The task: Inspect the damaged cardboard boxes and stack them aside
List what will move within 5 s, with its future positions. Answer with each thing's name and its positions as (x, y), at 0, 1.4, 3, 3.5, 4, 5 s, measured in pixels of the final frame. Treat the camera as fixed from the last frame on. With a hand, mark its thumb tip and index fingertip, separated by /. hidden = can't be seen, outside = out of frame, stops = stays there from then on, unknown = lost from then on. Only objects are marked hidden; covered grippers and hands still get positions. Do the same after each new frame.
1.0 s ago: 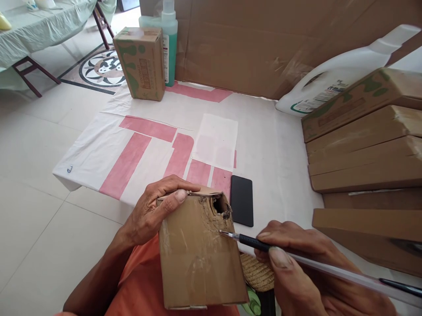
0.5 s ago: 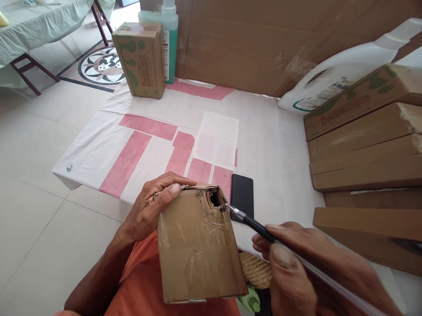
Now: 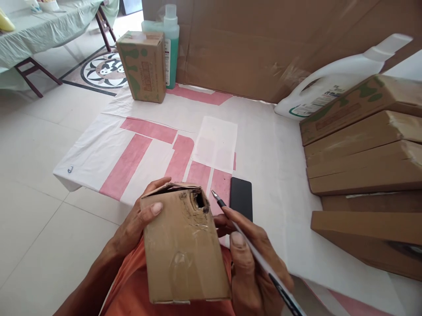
taped cardboard box with torn corner hole: (185, 246) (134, 111) hidden (132, 84) stops
flat cardboard box with white label: (371, 239) hidden outside (372, 205) (224, 176) (236, 178)
clear pen with black grip: (256, 252) (156, 110) outside (406, 286) (264, 221) (254, 198)
left hand: (161, 200)/(172, 181) (144, 127)/(123, 122) (397, 242)/(386, 197) (333, 210)/(323, 180) (205, 187)/(191, 159) (220, 181)/(222, 166)
right hand: (235, 229)/(224, 208) (149, 100)/(147, 104) outside outside/(412, 236) (257, 197)/(255, 185) (243, 178)/(242, 162)

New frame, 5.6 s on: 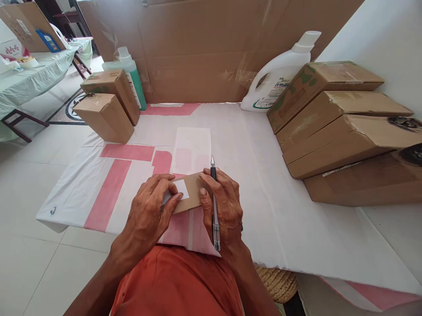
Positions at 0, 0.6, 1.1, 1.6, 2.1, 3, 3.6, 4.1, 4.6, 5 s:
flat cardboard box with white label: (186, 192) (187, 193) (184, 194) (185, 193) (185, 193) (187, 198) (187, 199) (186, 194) (190, 214) (189, 209)
clear pen with black grip: (215, 206) (216, 208) (215, 207) (215, 208) (214, 207) (216, 210) (217, 212) (258, 241) (244, 227) (242, 231)
left hand: (176, 191)/(176, 194) (181, 197)/(183, 184) (185, 203)/(177, 182) (185, 203)/(178, 180) (184, 202)/(179, 180) (185, 208)/(180, 183) (183, 207)/(180, 184) (185, 215)/(171, 182) (187, 237)/(180, 191) (183, 219)/(167, 176)
right hand: (205, 189)/(197, 175) (205, 191)/(198, 177) (205, 191)/(198, 177) (204, 192)/(198, 179) (205, 193)/(197, 179) (208, 200)/(199, 186) (207, 202)/(200, 186) (240, 212)/(243, 187) (216, 197)/(214, 177) (217, 199)/(209, 186)

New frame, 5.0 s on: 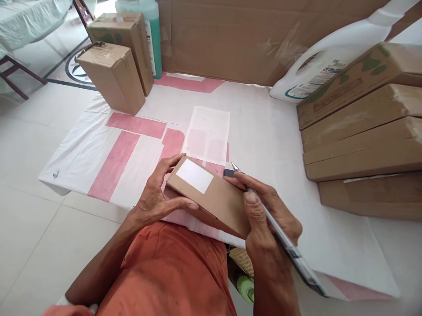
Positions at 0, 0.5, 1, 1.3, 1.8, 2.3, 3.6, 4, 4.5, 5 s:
flat cardboard box with white label: (210, 195) (197, 214) (191, 219) stops
clear pen with black grip: (277, 228) (268, 216) (220, 204) (218, 204) (239, 221) (254, 237) (247, 229) (248, 233) (242, 230) (243, 222)
left hand: (201, 204)/(185, 155) (186, 178)/(181, 166) (182, 185)/(181, 169) (182, 189)/(184, 170) (185, 194)/(183, 172) (183, 194)/(180, 170) (185, 202)/(186, 170) stops
right hand: (248, 190)/(237, 174) (232, 184)/(237, 167) (199, 184)/(201, 176) (200, 187)/(201, 179) (217, 191)/(219, 180) (211, 206)/(204, 202) (207, 202)/(201, 205) (211, 203)/(204, 206) (203, 200)/(198, 202) (204, 197)/(197, 199)

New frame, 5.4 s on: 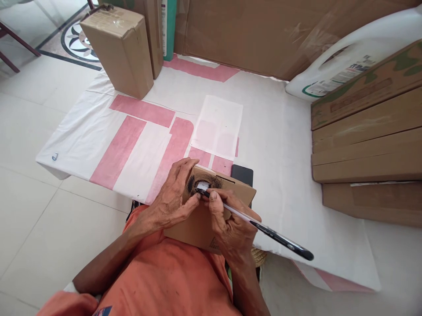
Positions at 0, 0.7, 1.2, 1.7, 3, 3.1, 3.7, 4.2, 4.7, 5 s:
flat cardboard box with white label: (202, 213) (201, 213) (200, 214) (197, 209) (192, 206) (193, 206) (193, 206) (169, 198) (147, 190) (147, 191)
clear pen with black grip: hidden hidden hidden hidden hidden hidden hidden (319, 204) (311, 205) (295, 199)
left hand: (196, 195)/(201, 160) (195, 196)/(200, 160) (196, 194)/(199, 160) (192, 188)/(191, 158) (182, 194)/(182, 161) (182, 195)/(184, 161) (182, 186)/(179, 161) (161, 167)/(151, 152) (140, 160)/(136, 146) (137, 161)/(133, 145)
right hand: (213, 192)/(205, 195) (211, 189)/(203, 191) (211, 188)/(203, 189) (210, 188)/(203, 189) (204, 187)/(202, 186) (200, 186)/(199, 184) (217, 182)/(211, 188) (278, 199)/(281, 204) (270, 203)/(275, 204) (262, 197)/(267, 196)

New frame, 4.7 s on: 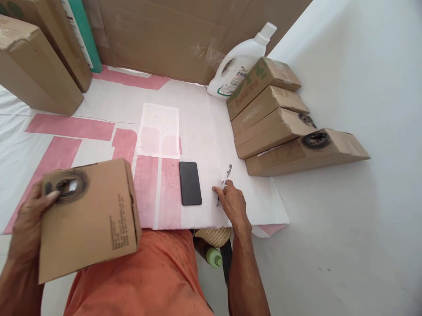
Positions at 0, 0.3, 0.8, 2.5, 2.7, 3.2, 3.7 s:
flat cardboard box with white label: (89, 218) (88, 219) (138, 217) (180, 192) (180, 191) (146, 212) (149, 211)
clear pen with black grip: (225, 183) (214, 181) stops
black smartphone: (190, 183) (190, 183) (188, 182) (146, 222) (148, 221) (199, 188) (192, 192)
left hand: (71, 187)/(65, 172) (66, 189)/(60, 172) (117, 191)/(109, 171) (143, 203)/(135, 174) (140, 201)/(133, 175) (125, 196)/(118, 180) (122, 197)/(118, 180)
right hand: (216, 187)/(220, 187) (209, 184)/(213, 182) (183, 191)/(197, 188) (164, 206)/(152, 209) (166, 205)/(151, 208) (214, 177)/(193, 179) (199, 184)/(201, 195)

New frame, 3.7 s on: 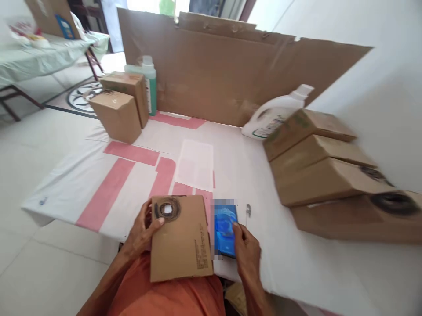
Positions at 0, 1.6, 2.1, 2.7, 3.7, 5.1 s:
flat cardboard box with white label: (181, 237) (103, 126) stops
narrow cardboard box with black-ringed hole: (359, 219) (359, 219) (359, 219) (369, 214) (180, 203) (197, 226)
clear pen with black grip: (248, 217) (248, 217) (248, 217) (248, 217) (248, 217) (292, 220)
left hand: (164, 216)/(157, 200) (96, 126)/(85, 126) (210, 170)/(197, 153) (347, 205)/(319, 193) (175, 205)/(166, 190) (207, 196)/(205, 178)
right hand: (233, 222)/(234, 235) (124, 151)/(130, 138) outside (413, 247)/(357, 228) (197, 195)/(178, 198) (264, 208)/(265, 219)

